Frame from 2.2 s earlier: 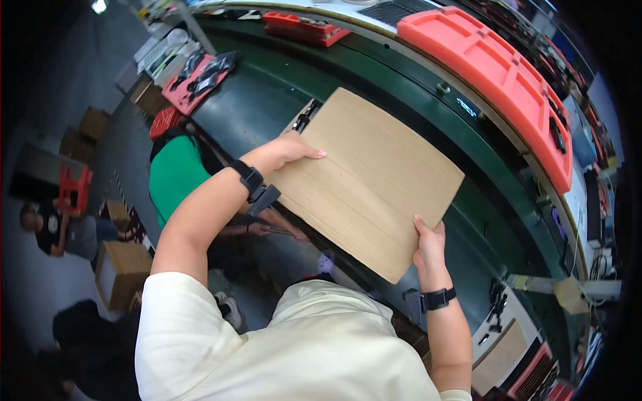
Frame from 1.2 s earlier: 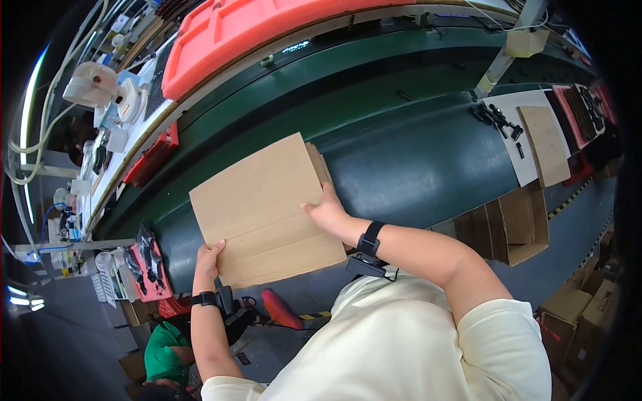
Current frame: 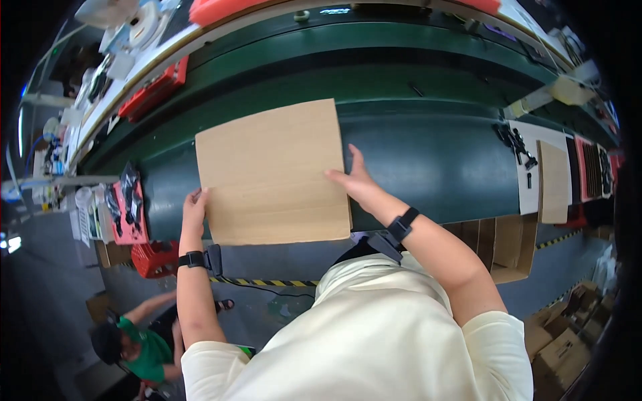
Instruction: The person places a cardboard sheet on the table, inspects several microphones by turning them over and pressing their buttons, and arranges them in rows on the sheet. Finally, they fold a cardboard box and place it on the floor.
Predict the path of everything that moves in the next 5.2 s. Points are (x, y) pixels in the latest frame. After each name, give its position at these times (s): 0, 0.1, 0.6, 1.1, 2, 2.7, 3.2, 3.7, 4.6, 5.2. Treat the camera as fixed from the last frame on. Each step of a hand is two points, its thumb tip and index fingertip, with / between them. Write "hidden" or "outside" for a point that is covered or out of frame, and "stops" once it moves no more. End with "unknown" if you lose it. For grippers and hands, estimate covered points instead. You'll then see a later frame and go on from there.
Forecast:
brown cardboard sheet: (273, 175) (273, 175) (275, 175) (431, 149) (439, 163) stops
small black microphone: (416, 89) (416, 89) (416, 89) (416, 89) (416, 89) (416, 89) (376, 78) (428, 108) (481, 203) (483, 222)
small black microphone: hidden hidden hidden hidden (455, 75) (443, 82) (477, 130) (506, 151) hidden hidden
left hand: (206, 190)/(202, 191) (202, 196)/(197, 197) (196, 216)/(194, 210) (392, 225)/(377, 191) (404, 162)/(392, 153) (367, 112)/(359, 106) (353, 101)/(352, 98) (416, 130)/(409, 124) (467, 194)/(456, 186) (471, 216)/(468, 204)
right hand: (327, 172)/(349, 146) (334, 177)/(354, 149) (351, 171)/(356, 143) (488, 164)/(490, 150) (488, 109)/(489, 98) (442, 84)/(443, 78) (474, 135)/(474, 128) (506, 157)/(510, 146) (465, 182)/(461, 174) (475, 202)/(473, 191)

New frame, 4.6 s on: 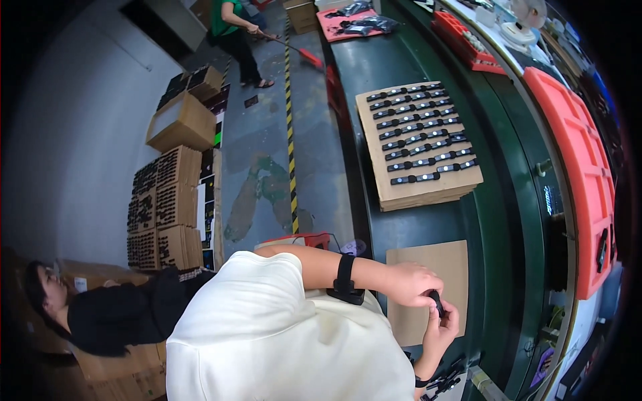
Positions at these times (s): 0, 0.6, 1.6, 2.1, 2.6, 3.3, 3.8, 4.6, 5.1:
small black microphone: (437, 303) (431, 296) (464, 316) (473, 314) (480, 315) (474, 302) (457, 317) (461, 252) (462, 251)
left hand: (427, 306)/(432, 295) (419, 301)/(432, 294) (417, 294)/(438, 296) (426, 297)/(445, 292) (436, 298)/(450, 291) (425, 296)/(433, 290) (394, 272)/(425, 273) (383, 281)/(417, 279) (383, 282)/(416, 280)
right hand: (433, 307)/(439, 303) (425, 310)/(433, 307) (422, 309)/(441, 307) (427, 308)/(445, 307) (433, 311)/(451, 308) (447, 302)/(467, 300) (444, 319)/(452, 318) (453, 252)/(457, 251) (454, 252)/(459, 250)

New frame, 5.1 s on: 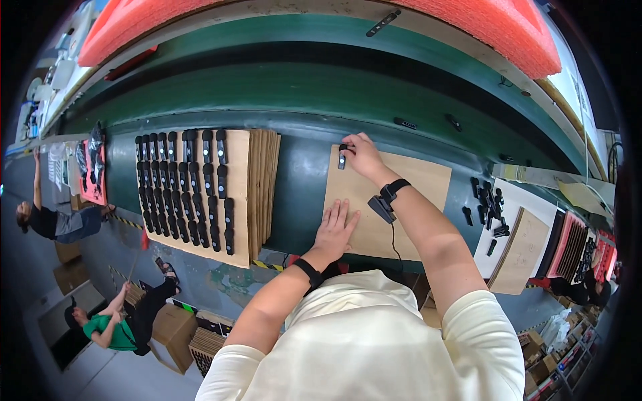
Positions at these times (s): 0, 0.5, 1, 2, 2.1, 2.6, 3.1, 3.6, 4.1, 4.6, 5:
small black microphone: (405, 123) (395, 121) (367, 210) (375, 365) (373, 364) (380, 352) (370, 299) (373, 206) (356, 161) stops
left hand: (348, 248)/(359, 212) (348, 239)/(347, 208) (351, 229)/(341, 194) (359, 315)/(365, 307) (361, 313)/(366, 306) (367, 303)/(372, 295) (364, 283)/(360, 269) (357, 226)/(349, 208) (341, 228)/(350, 200) (342, 228)/(351, 201) (346, 171)/(347, 157)
right hand: (345, 151)/(345, 143) (400, 123)/(404, 114) (376, 203)/(370, 194) (376, 309)/(384, 309) (374, 309)/(382, 308) (379, 310)/(383, 307) (369, 285)/(366, 288) (371, 195)/(374, 178) (353, 156)/(357, 150) (354, 153)/(356, 145) (403, 132)/(405, 123)

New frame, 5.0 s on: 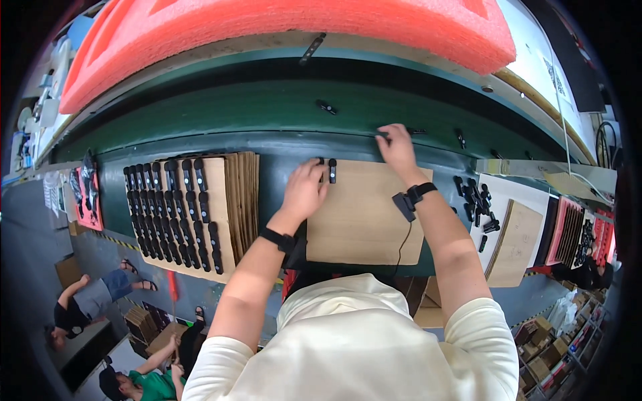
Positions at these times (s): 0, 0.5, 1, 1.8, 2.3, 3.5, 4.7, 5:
small black microphone: (414, 131) (412, 134) (414, 194) (404, 284) (395, 347) (369, 345) (345, 179) (344, 173)
small black microphone: (327, 107) (327, 107) (309, 110) (339, 280) (341, 352) (353, 328) (337, 224) (338, 224)
left hand: (325, 184)/(324, 171) (307, 125)/(307, 111) (304, 119)/(302, 108) (332, 253)/(331, 236) (334, 297)/(337, 290) (345, 292)/(351, 284) (342, 228)/(337, 223) (342, 229)/(338, 223)
right hand: (379, 139)/(381, 130) (407, 141)/(410, 132) (409, 204)/(411, 195) (390, 255)/(396, 239) (385, 292)/(390, 282) (359, 298)/(366, 289) (350, 194)/(349, 187) (348, 188)/(348, 182)

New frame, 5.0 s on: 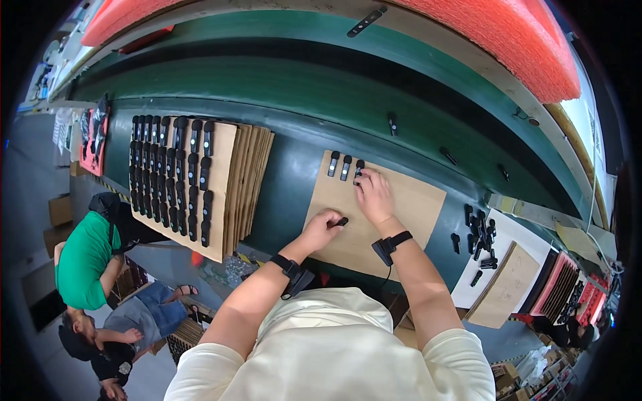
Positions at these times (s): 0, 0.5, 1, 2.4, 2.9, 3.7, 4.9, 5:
small black microphone: (338, 223) (355, 210) (372, 185) hidden (370, 174) stops
small black microphone: (392, 123) (392, 123) (392, 123) (339, 153) (277, 268) (222, 345) (278, 400) (279, 397)
small black microphone: (448, 156) (448, 156) (448, 156) (448, 156) (389, 131) (354, 240) hidden hidden
small black microphone: (504, 172) (504, 172) (504, 172) (504, 172) (504, 172) (504, 172) (504, 172) (448, 187)
left hand: (341, 228)/(338, 222) (351, 216)/(352, 205) (357, 208)/(354, 191) (317, 166)/(312, 156) (303, 257)/(301, 249) (263, 323)/(260, 318) (282, 317)/(275, 309) (283, 316)/(275, 308)
right hand: (357, 189)/(359, 182) (357, 209)/(359, 203) (369, 202)/(370, 196) (338, 187)/(332, 176) (394, 131)/(399, 123) (362, 235)/(363, 229) (442, 143)/(444, 134) (444, 135)/(447, 126)

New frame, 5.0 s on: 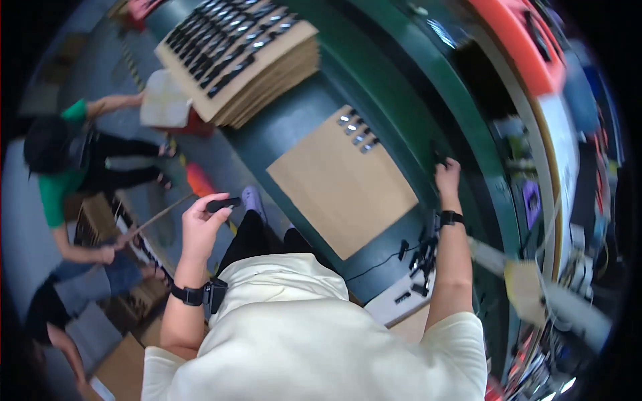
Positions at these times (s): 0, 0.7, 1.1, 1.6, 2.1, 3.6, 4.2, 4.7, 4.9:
small black microphone: (223, 205) (187, 234) (175, 242) (192, 233) (241, 240) (360, 255) (391, 267) stops
small black microphone: hidden (436, 178) (406, 244) (354, 237) (276, 235) hidden hidden hidden hidden
small black microphone: (439, 157) (433, 170) (386, 244) hidden hidden hidden hidden hidden hidden
small black microphone: hidden hidden hidden hidden hidden (464, 246) (436, 269) stops
small black microphone: hidden hidden hidden hidden hidden (475, 270) (460, 267) hidden hidden
small black microphone: hidden hidden hidden hidden hidden (490, 296) (490, 296) (480, 282) (478, 282)
left hand: (225, 208)/(222, 196) (198, 227)/(200, 235) (186, 233)/(188, 243) (191, 237)/(196, 233) (247, 249)/(242, 229) (366, 255)/(359, 257) (390, 269)/(379, 263) (438, 170)/(444, 163) (432, 160)/(436, 155)
right hand: (436, 161)/(442, 157) (439, 165)/(435, 166) (409, 235)/(404, 230) (355, 222)/(352, 218) (275, 241)/(275, 231) (462, 245)/(468, 241) (457, 265)/(465, 262) (476, 279)/(481, 278) (475, 282)/(480, 282)

